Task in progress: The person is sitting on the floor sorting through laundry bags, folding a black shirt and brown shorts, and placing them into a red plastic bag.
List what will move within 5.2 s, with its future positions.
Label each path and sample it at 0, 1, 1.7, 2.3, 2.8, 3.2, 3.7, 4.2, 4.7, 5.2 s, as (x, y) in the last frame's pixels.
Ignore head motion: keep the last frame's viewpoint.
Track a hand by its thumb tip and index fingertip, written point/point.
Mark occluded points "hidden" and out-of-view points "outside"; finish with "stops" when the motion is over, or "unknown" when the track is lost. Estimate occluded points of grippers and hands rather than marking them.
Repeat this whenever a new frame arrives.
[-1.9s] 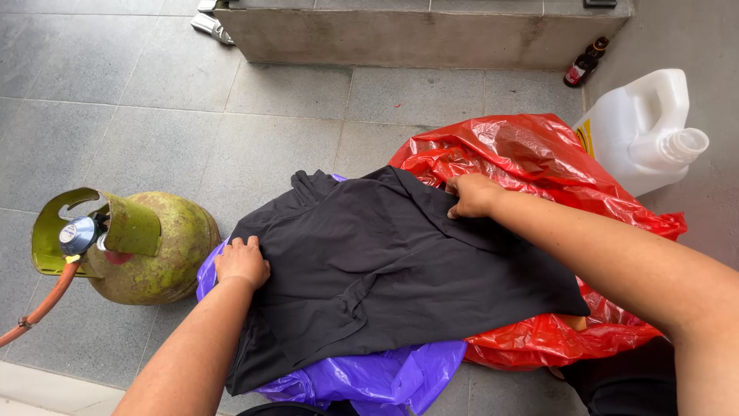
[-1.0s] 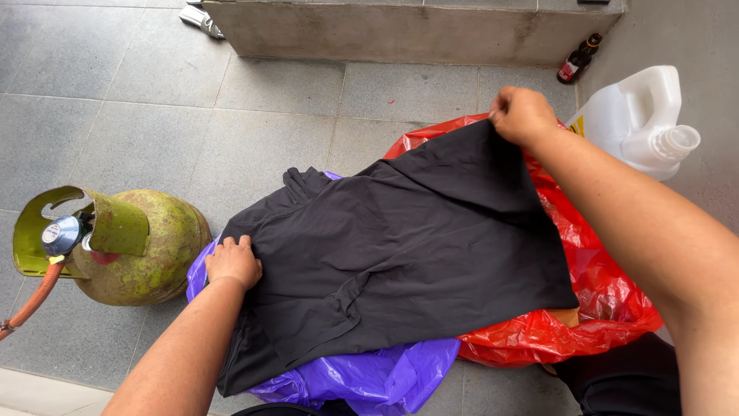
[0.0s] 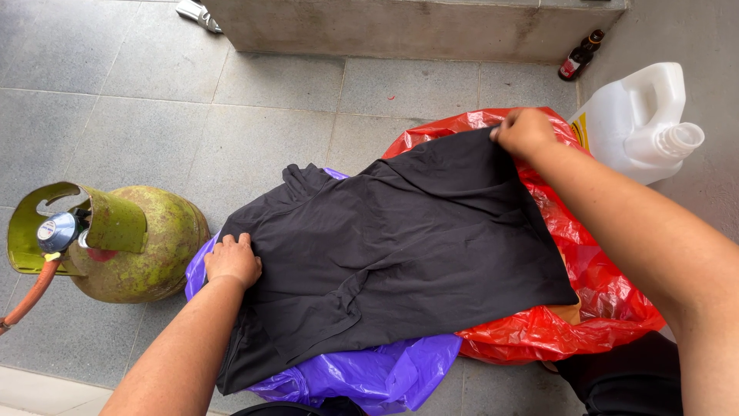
black shirt: (398, 252) (398, 248) (400, 244) (399, 247) (383, 243) (388, 235) (393, 238) (388, 232) (388, 238) (392, 243)
left hand: (254, 259)/(243, 239) (256, 259)/(244, 241) (184, 292)/(185, 293) (221, 373)/(212, 377) (238, 362)/(231, 366) (244, 357)/(245, 362) (219, 357)/(218, 361) (210, 379)/(205, 381) (222, 378)/(215, 383) (221, 362)/(214, 377)
right hand: (496, 136)/(501, 136) (498, 144)/(501, 131) (520, 222)/(519, 208) (533, 214)/(541, 211) (532, 230)/(537, 227) (546, 254)/(542, 248) (565, 215)/(560, 219) (567, 221)/(560, 220) (583, 245)/(575, 241) (530, 254)/(519, 232)

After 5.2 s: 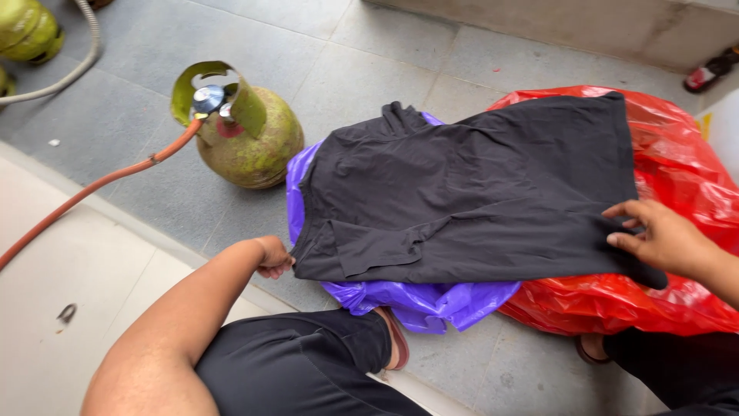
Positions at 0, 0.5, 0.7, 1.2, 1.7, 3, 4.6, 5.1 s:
black shirt: (473, 196) (478, 200) (486, 204) (486, 204) (481, 210) (473, 210) (492, 213) (478, 214)
left hand: (292, 260)/(285, 270) (298, 238)/(289, 239) (308, 254)/(289, 255) (283, 266)/(277, 272) (324, 209)/(311, 187) (349, 134)/(335, 129) (341, 136)/(337, 134) (334, 175)/(325, 167)
right hand: (616, 242)/(611, 219) (598, 266)/(590, 230) (600, 267)/(593, 234) (595, 270)/(591, 230) (610, 280)/(615, 249) (616, 112)/(599, 100) unknown

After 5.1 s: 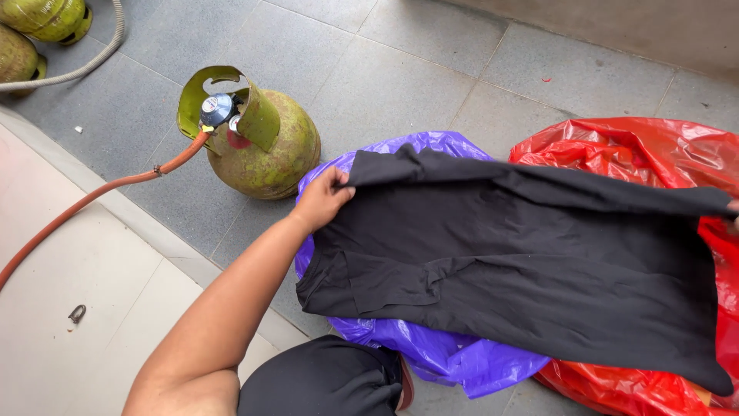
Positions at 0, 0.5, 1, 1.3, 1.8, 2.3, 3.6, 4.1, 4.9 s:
black shirt: (508, 254) (507, 262) (507, 273) (504, 273) (492, 269) (487, 276) (497, 266) (496, 259) (502, 250)
left hand: (350, 194)/(341, 185) (337, 221)/(333, 215) (327, 236)/(334, 229) (322, 189)/(325, 178) (330, 202)/(340, 189) (325, 191)/(332, 186) (329, 197)/(327, 191) (322, 190)/(316, 188) (508, 255)/(511, 229)

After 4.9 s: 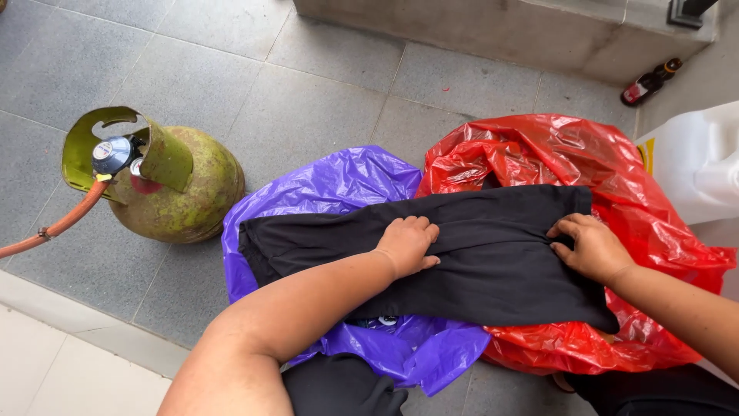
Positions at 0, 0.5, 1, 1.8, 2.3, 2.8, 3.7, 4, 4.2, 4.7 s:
black shirt: (427, 257) (423, 259) (449, 266) (420, 267) (430, 268) (423, 271) (424, 266) (428, 267) (429, 267) (416, 269)
left hand: (432, 260)/(430, 236) (420, 254)/(419, 247) (341, 271)/(341, 233) (302, 326)/(299, 295) (333, 318)/(329, 310) (311, 281)/(312, 275) (302, 276)/(301, 271) (293, 261)/(292, 261) (299, 264)/(285, 260) (267, 251)/(269, 243)
right hand: (558, 248)/(554, 238) (579, 229)/(569, 225) (513, 251)/(506, 217) (420, 297)/(404, 282) (366, 315)/(357, 297) (349, 297)/(354, 278) (384, 273)/(375, 276) (376, 256)/(364, 246) (377, 246)/(369, 236) (354, 255)/(350, 251)

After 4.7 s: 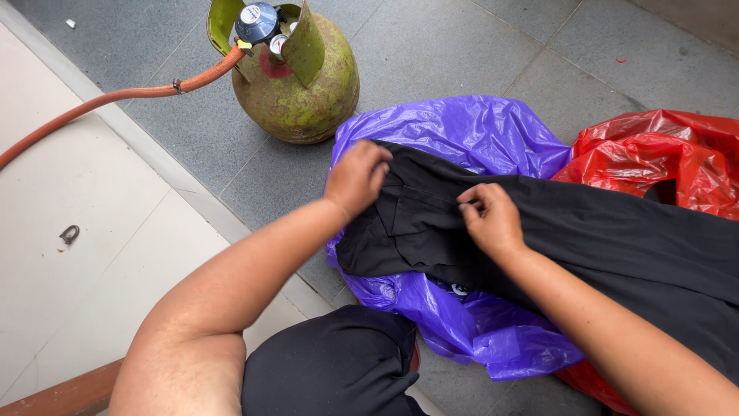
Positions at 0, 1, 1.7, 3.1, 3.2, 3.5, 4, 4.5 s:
black shirt: (537, 252) (547, 245) (543, 245) (522, 222) (523, 220) (539, 237) (541, 233) (563, 238)
left hand: (382, 169)/(388, 161) (407, 202)/(405, 163) (403, 182)/(397, 131) (545, 257)/(559, 232) (547, 257)/(560, 231) (558, 260)/(568, 240) (536, 235)/(518, 206) (535, 216)/(534, 205)
right hand: (465, 209)/(464, 203) (478, 214)/(473, 204) (623, 179)/(625, 169) (709, 261)/(712, 264) (710, 261)/(713, 259) (730, 280)/(708, 282) (731, 274)/(711, 270) outside

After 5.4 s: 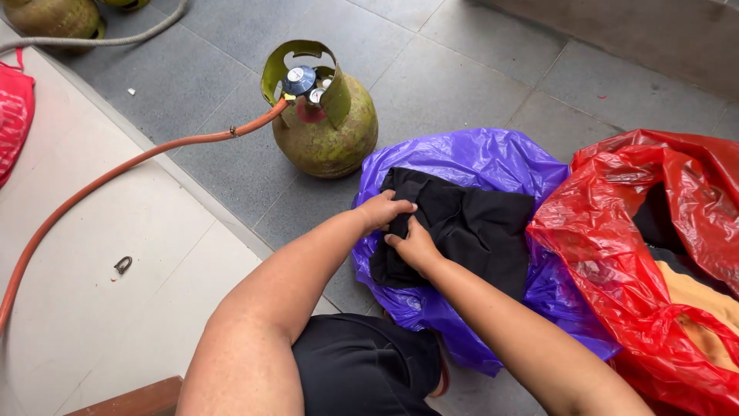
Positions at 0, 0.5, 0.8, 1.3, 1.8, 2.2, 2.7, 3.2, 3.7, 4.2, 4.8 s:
black shirt: (456, 235) (447, 232) (451, 233) (444, 238) (439, 236) (443, 236) (441, 235) (443, 235) (447, 213) stops
left hand: (416, 208)/(403, 199) (409, 219)/(408, 177) (407, 193)/(410, 184) (383, 178)/(386, 172) (404, 181)/(373, 171) (397, 217)/(406, 208) (389, 194)/(398, 187) (389, 186)/(388, 174) (385, 155)/(382, 161) (400, 171)/(397, 161) (400, 171)/(387, 172)
right hand: (385, 241)/(396, 221) (437, 241)/(438, 230) (420, 263)/(410, 244) (379, 276)/(371, 274) (456, 216)/(446, 201) (512, 206)/(511, 197) (507, 204)/(506, 194) (521, 192)/(520, 191) (525, 166)/(520, 160) (518, 165)/(515, 160) (519, 159)/(523, 163)

